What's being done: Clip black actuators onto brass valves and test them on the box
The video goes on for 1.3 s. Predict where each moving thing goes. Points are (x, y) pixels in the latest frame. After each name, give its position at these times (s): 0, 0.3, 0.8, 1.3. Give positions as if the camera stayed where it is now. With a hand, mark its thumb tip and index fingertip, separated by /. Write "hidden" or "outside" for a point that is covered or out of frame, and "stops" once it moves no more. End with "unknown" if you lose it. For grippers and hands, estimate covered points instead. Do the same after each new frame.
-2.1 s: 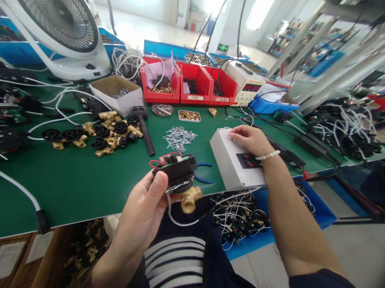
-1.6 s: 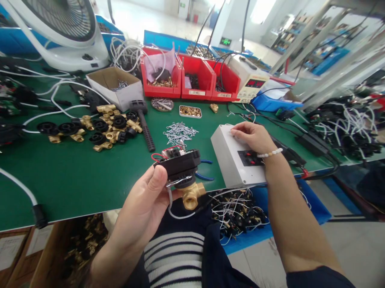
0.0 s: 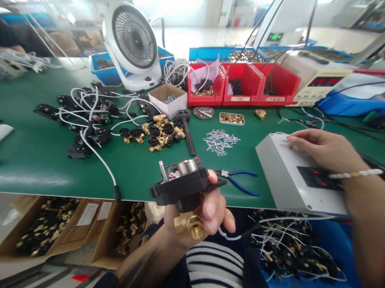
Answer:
black actuator with brass valve attached: (185, 196) (186, 197) (221, 177) (229, 184)
left hand: (193, 171)/(212, 180) (186, 183)/(219, 182) (211, 162)/(206, 154) (217, 169)/(225, 169)

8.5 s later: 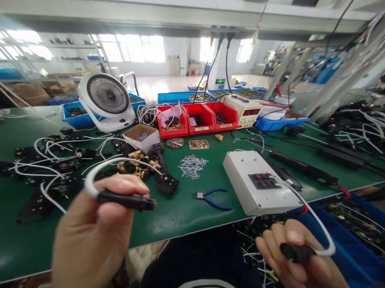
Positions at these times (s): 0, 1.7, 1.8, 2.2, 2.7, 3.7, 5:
black actuator with white cable: (167, 184) (165, 194) (165, 194) (172, 213) (193, 230) (189, 235) (187, 240)
white test lead with black connector: (298, 253) (224, 240) (224, 240) (224, 240) hidden hidden hidden
right hand: (312, 250)/(290, 245) (258, 274)/(258, 287) (268, 236)/(262, 242) (244, 159)/(240, 159) (242, 158)/(241, 162) (242, 160)/(241, 162) (197, 275)/(187, 214)

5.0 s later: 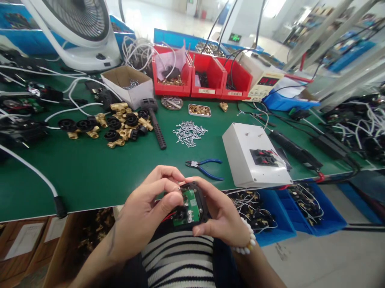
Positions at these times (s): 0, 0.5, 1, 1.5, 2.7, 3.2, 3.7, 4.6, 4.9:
black actuator with white cable: (183, 206) (184, 171) (158, 173) stops
brass valve with black collar: (114, 138) (112, 136) (123, 148) (177, 190) (188, 202) (191, 203) (191, 206) (191, 205) (191, 210)
left hand: (177, 189)/(180, 202) (125, 139)/(119, 129) (133, 150)/(121, 143) (189, 196)/(179, 174) (165, 176)/(166, 181) (172, 195)/(183, 190) (174, 185)/(179, 189) (170, 194)/(175, 201) (167, 198)/(174, 208)
right hand: (191, 238)/(185, 180) (179, 180)/(191, 160) (172, 195)/(171, 173) (186, 208)/(177, 179) (203, 217)/(185, 189) (208, 203)/(187, 199) (206, 205)/(188, 207) (201, 227)/(194, 193) (194, 240)/(191, 196)

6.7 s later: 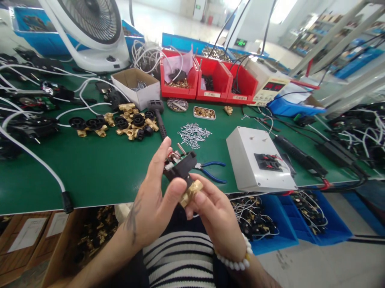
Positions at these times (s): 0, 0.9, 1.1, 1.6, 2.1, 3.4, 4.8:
black actuator with white cable: (180, 166) (205, 176) (188, 170) (173, 163) (174, 163) (185, 171) (181, 166)
brass valve with black collar: (190, 190) (214, 209) (196, 191) (180, 179) (181, 178) (194, 193) (186, 183)
small metal retaining clip: hidden hidden hidden hidden (200, 147) (193, 175) (183, 172)
left hand: (183, 180)/(171, 141) (208, 212)/(200, 169) (194, 196)/(181, 164) (178, 183)/(166, 159) (179, 182)/(168, 157) (192, 195)/(182, 160) (184, 186)/(178, 157)
right hand: (194, 191)/(186, 176) (240, 160)/(209, 162) (216, 148)/(207, 145) (198, 147)/(197, 149) (202, 148)/(200, 146) (203, 168)/(197, 169) (208, 176)/(211, 176)

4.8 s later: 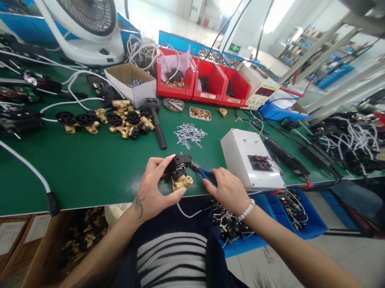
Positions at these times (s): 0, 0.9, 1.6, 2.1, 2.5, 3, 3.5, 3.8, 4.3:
blue-handled cutting pliers: (204, 173) (204, 171) (204, 172) (252, 152) (281, 142) (204, 170) (243, 153) (209, 164) (206, 173)
left hand: (181, 185)/(175, 156) (180, 186)/(177, 157) (181, 187)/(178, 157) (182, 188)/(179, 158) (182, 187)/(179, 157) (182, 187)/(179, 157) (182, 187)/(179, 157) (182, 187)/(179, 157) (186, 187)/(179, 166)
right hand: (204, 176)/(207, 176) (219, 165)/(216, 159) (220, 164)/(219, 158) (230, 157)/(229, 153) (235, 154)/(235, 148) (224, 162)/(220, 159) (228, 156)/(225, 154) (221, 165)/(217, 163) (196, 178)/(198, 172)

